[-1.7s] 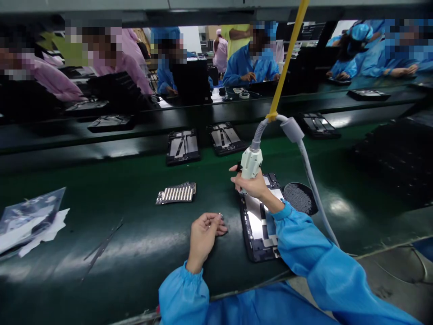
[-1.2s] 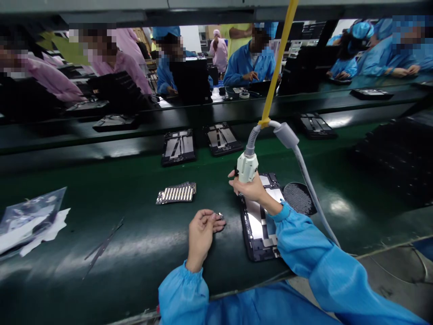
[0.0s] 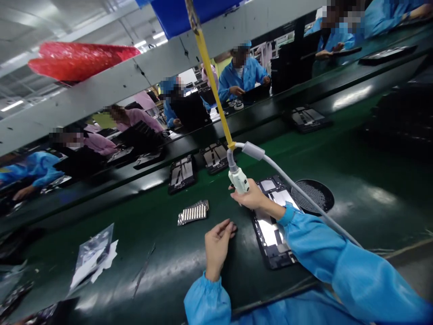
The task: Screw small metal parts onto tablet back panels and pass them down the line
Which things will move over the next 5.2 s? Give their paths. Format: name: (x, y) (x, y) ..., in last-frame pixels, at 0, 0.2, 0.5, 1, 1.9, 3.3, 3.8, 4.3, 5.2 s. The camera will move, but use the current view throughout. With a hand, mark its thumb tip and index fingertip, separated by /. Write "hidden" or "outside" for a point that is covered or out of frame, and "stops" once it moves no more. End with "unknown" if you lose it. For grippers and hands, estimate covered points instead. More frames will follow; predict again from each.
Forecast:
white electric screwdriver: (239, 181) (246, 174) (273, 172) (295, 217) (262, 154) outside (363, 145) (321, 152) (321, 153)
black and silver tablet back panel: (274, 226) (274, 226) (274, 226) (274, 226) (247, 167) (268, 134) stops
black and silver tablet back panel: (182, 172) (182, 172) (182, 172) (182, 172) (182, 172) (193, 158) (224, 185) (283, 238) (273, 220)
left hand: (233, 223)/(230, 220) (231, 228)/(227, 225) (231, 238)/(229, 238) (228, 243)/(227, 243) (224, 250)/(224, 253) (190, 173)/(191, 173) unknown
right hand: (232, 195)/(230, 191) (233, 190)/(231, 182) (251, 192)/(250, 180) (279, 253)/(267, 232) (250, 163)/(255, 163) (429, 160)/(431, 162) (326, 151)/(326, 153) (298, 161)/(300, 157) (295, 164)/(298, 159)

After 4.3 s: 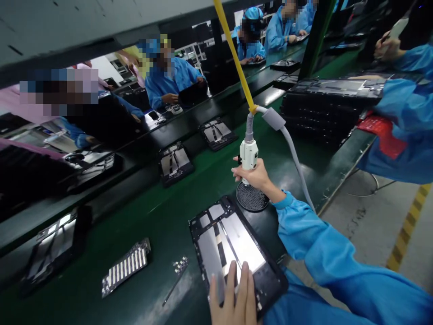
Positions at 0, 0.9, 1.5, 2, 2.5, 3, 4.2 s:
white electric screwdriver: (248, 156) (248, 158) (204, 203) (194, 202) (180, 207) (181, 216) (243, 158)
black and silver tablet back panel: (233, 255) (223, 237) (229, 237) stops
left hand: (250, 296)/(254, 271) (230, 271)/(202, 256) (195, 247)/(196, 245) (200, 232)/(200, 233) (203, 233)/(196, 237) (195, 234)/(195, 236) (197, 260)/(196, 260)
right hand: (230, 170)/(234, 163) (229, 172)/(232, 166) (179, 240)/(183, 223) (171, 233)/(176, 221) (161, 236)/(167, 224) (166, 244)/(170, 235) (228, 172)/(231, 168)

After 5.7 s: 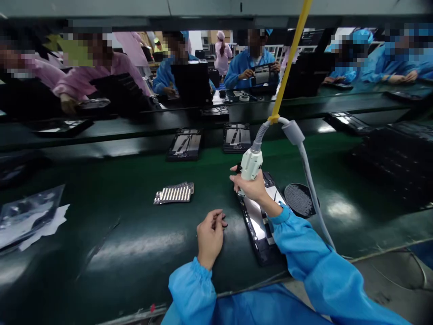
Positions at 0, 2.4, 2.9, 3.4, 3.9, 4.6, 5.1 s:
white electric screwdriver: (251, 165) hidden (274, 188) (330, 164) (313, 162) (340, 161) (262, 170)
black and silver tablet back panel: (237, 137) (223, 137) (203, 148) (250, 219) (260, 211) (258, 217) (258, 217)
left hand: (220, 216)/(221, 212) (211, 154)/(217, 148) (197, 150)/(194, 136) (250, 254)/(255, 244) (256, 224)/(265, 218) (235, 217)/(227, 219) (235, 200)/(234, 201)

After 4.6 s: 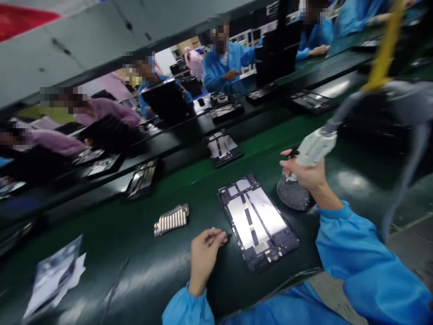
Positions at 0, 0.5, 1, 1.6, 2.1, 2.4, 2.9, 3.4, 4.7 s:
white electric screwdriver: (315, 148) (233, 183) (219, 184) (217, 191) (272, 166) (304, 154) (291, 156) (297, 155) (217, 179)
short strip of small metal parts: (211, 233) (211, 233) (211, 233) (211, 233) (219, 232) (220, 231) (216, 223) stops
left hand: (226, 233)/(223, 235) (227, 212)/(226, 214) (228, 211)/(222, 213) (202, 215)/(202, 216) (218, 236)/(214, 235) (219, 234)/(215, 237) (211, 231)/(207, 232) (217, 245)/(217, 243) (213, 221)/(214, 221)
right hand: (278, 163)/(281, 156) (211, 205)/(211, 196) (203, 204)/(204, 196) (203, 210)/(203, 203) (244, 189)/(247, 177) (278, 168)/(282, 164) (272, 168)/(275, 165) (271, 169)/(276, 164) (201, 197)/(203, 189)

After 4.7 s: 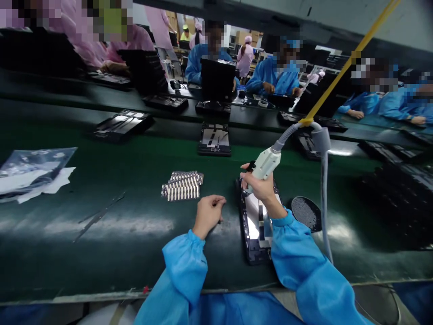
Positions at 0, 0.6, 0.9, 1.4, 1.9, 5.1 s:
white electric screwdriver: (265, 165) (262, 167) (260, 168) (260, 169) (276, 170) (307, 196)
black and silver tablet back panel: (214, 138) (214, 138) (214, 138) (214, 138) (214, 138) (265, 160)
left hand: (227, 200)/(226, 201) (219, 196)/(218, 195) (219, 196)/(218, 194) (223, 196)/(221, 195) (223, 212)/(226, 205) (243, 167)/(256, 159)
right hand: (241, 173)/(244, 167) (238, 175)/(242, 171) (236, 177)/(239, 174) (236, 178)/(240, 173) (245, 175)/(249, 167) (320, 193)/(295, 211)

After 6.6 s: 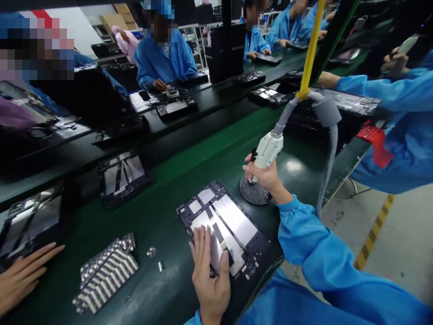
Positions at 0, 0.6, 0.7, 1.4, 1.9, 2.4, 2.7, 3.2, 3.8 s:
white electric screwdriver: (267, 152) (254, 155) (253, 155) (273, 154) (232, 190) (175, 209) (174, 211) (176, 225) (174, 224)
left hand: (221, 253)/(209, 233) (196, 253)/(193, 249) (190, 255)/(185, 255) (191, 254)/(191, 256) (193, 235)/(194, 237) (194, 234)/(188, 239) (193, 237)/(189, 237) (191, 238)/(190, 235) (151, 257)/(148, 256)
right hand: (243, 167)/(247, 162) (237, 170)/(240, 164) (236, 170)/(239, 164) (237, 179)/(236, 163) (188, 239)/(183, 210) (153, 247)/(149, 235) (154, 246)/(153, 238) (151, 265)/(155, 248) (149, 262)/(150, 243)

